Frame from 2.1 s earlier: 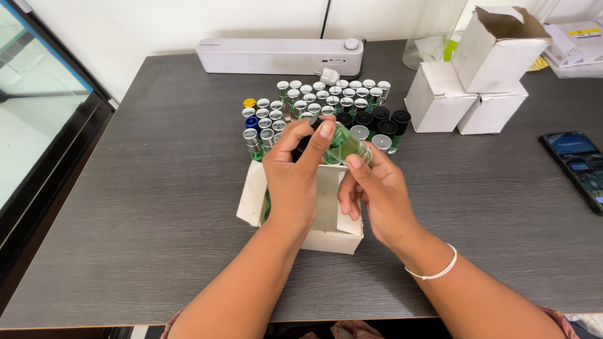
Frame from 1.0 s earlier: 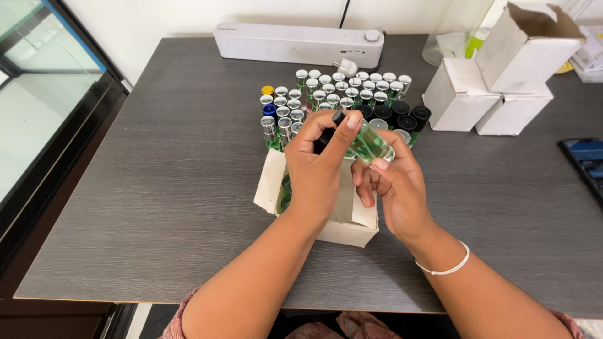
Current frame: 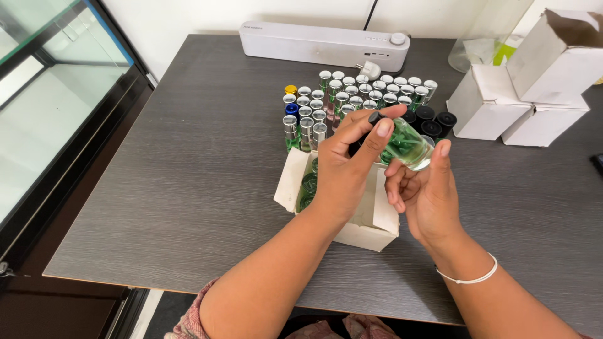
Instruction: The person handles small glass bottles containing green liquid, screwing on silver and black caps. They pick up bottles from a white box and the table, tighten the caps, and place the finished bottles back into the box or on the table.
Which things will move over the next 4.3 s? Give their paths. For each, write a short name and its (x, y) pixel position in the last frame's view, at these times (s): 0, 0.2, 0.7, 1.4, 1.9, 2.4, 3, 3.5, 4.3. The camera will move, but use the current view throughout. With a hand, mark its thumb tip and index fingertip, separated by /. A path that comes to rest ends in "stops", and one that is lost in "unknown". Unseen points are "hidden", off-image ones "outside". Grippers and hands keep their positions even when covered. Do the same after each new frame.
green glass spray bottle: (404, 142) (403, 143) (402, 145) (401, 146) (398, 143) (401, 149) (397, 146) (393, 141) (388, 146)
black bottle cap: (358, 146) (359, 144) (356, 145) (357, 144) (352, 143) (355, 148) (354, 144) (348, 141) (343, 144)
left hand: (390, 121)/(396, 114) (391, 120)/(397, 112) (397, 123)/(398, 116) (396, 126)/(396, 118) (388, 121)/(388, 114) (395, 123)/(394, 116) (389, 117)/(391, 122) (379, 118)/(383, 134) (375, 116)/(378, 112)
right hand: (453, 144)/(385, 169) (445, 142)/(383, 163) (411, 158)/(401, 132) (430, 149)/(381, 162) (413, 156)/(399, 144) (433, 145)/(387, 151) (407, 164)/(402, 137) (408, 158)/(392, 156) (396, 165)/(395, 140)

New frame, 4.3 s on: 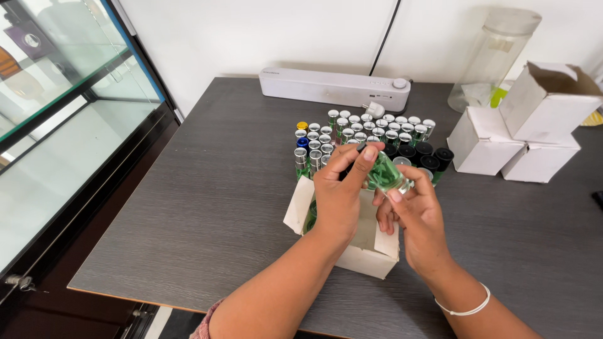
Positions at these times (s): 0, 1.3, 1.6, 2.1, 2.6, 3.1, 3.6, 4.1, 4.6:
green glass spray bottle: (386, 174) (389, 175) (391, 177) (391, 178) (398, 178) (395, 176) (394, 175) (402, 175) (397, 173)
black bottle cap: (346, 171) (352, 171) (352, 173) (353, 173) (358, 175) (357, 173) (357, 171) (364, 172) (357, 171)
left hand: (373, 148)/(377, 145) (386, 151)/(386, 154) (385, 152)/(386, 157) (385, 150)/(386, 158) (391, 152)/(395, 158) (384, 152)/(389, 155) (386, 151)/(388, 157) (394, 159)/(392, 159) (384, 154)/(387, 156)
right hand: (394, 191)/(394, 170) (409, 181)/(386, 173) (385, 190)/(386, 176) (397, 185)/(387, 181) (423, 176)/(383, 186) (414, 178)/(383, 177) (393, 186)/(390, 174) (421, 176)/(387, 182) (399, 186)/(387, 175)

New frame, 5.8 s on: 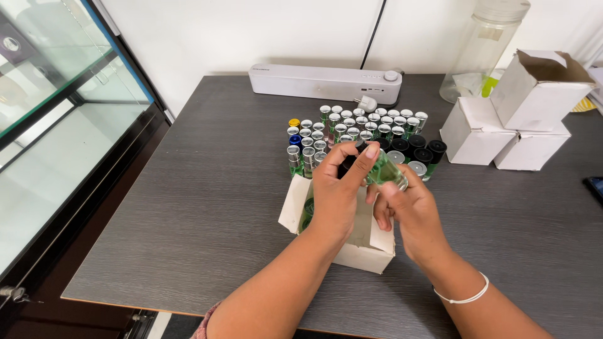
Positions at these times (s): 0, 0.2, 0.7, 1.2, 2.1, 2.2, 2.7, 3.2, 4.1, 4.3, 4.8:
right hand: (387, 185)/(378, 169) (380, 184)/(387, 168) (405, 173)/(376, 183) (387, 181)/(379, 166) (397, 178)/(375, 175) (378, 189)/(372, 176) (388, 181)/(382, 176) (407, 173)/(375, 185) (401, 176)/(382, 170) (410, 174)/(384, 173) (386, 185)/(389, 170)

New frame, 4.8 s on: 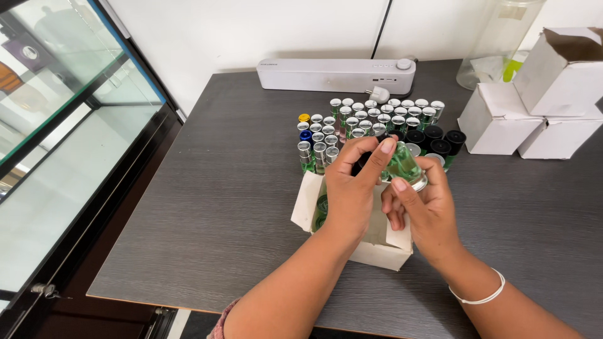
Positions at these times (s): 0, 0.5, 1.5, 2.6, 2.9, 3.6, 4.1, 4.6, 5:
left hand: (392, 142)/(389, 151) (394, 141)/(395, 150) (395, 143)/(396, 147) (398, 143)/(396, 149) (389, 140)/(388, 147) (398, 144)/(396, 142) (393, 142)/(391, 141) (392, 145)/(396, 140) (391, 142)/(390, 143)
right hand: (399, 180)/(402, 163) (420, 168)/(389, 171) (421, 167)/(397, 165) (418, 165)/(393, 171) (406, 176)/(402, 156) (425, 166)/(392, 172) (416, 176)/(409, 154) (428, 169)/(409, 157) (430, 164)/(405, 166)

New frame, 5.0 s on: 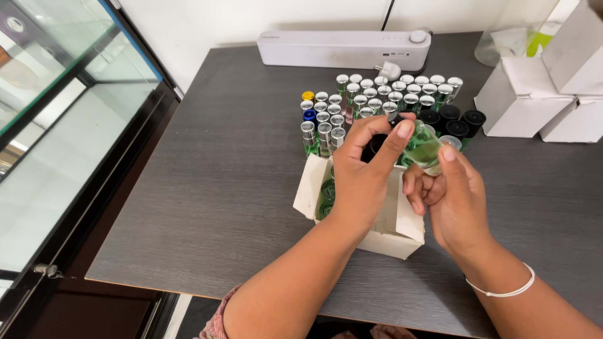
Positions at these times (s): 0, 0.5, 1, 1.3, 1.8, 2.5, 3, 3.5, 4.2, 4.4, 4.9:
right hand: (449, 149)/(420, 150) (440, 160)/(425, 136) (467, 150)/(412, 163) (445, 151)/(413, 144) (434, 156)/(419, 146) (444, 148)/(420, 137) (445, 157)/(422, 133) (461, 143)/(405, 151) (428, 162)/(417, 138) (428, 161)/(414, 143) (449, 147)/(404, 161)

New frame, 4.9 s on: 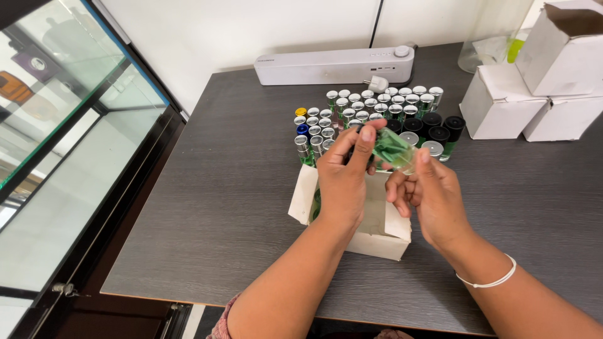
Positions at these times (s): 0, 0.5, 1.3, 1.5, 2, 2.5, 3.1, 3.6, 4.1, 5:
green glass spray bottle: (394, 150) (392, 153) (399, 151) (396, 150) (393, 148) (402, 153) (393, 151) (393, 150) (381, 158) (393, 161)
black bottle cap: (352, 155) (351, 156) (358, 156) (356, 156) (350, 155) (357, 159) (349, 154) (349, 155) (324, 134) (369, 138)
left hand: (373, 126)/(384, 131) (375, 132)/(378, 136) (384, 135)/(388, 130) (381, 134)/(385, 129) (375, 130)/(377, 132) (384, 135)/(384, 133) (374, 133)/(371, 139) (368, 127)/(375, 128) (302, 130)/(318, 120) (354, 135)/(358, 122)
right hand: (425, 149)/(387, 165) (413, 155)/(390, 149) (426, 145)/(386, 161) (421, 147)/(388, 160) (401, 157)/(389, 154) (431, 144)/(386, 170) (392, 165)/(390, 146) (402, 159)/(390, 153) (388, 172)/(381, 155) (389, 177)/(391, 153)

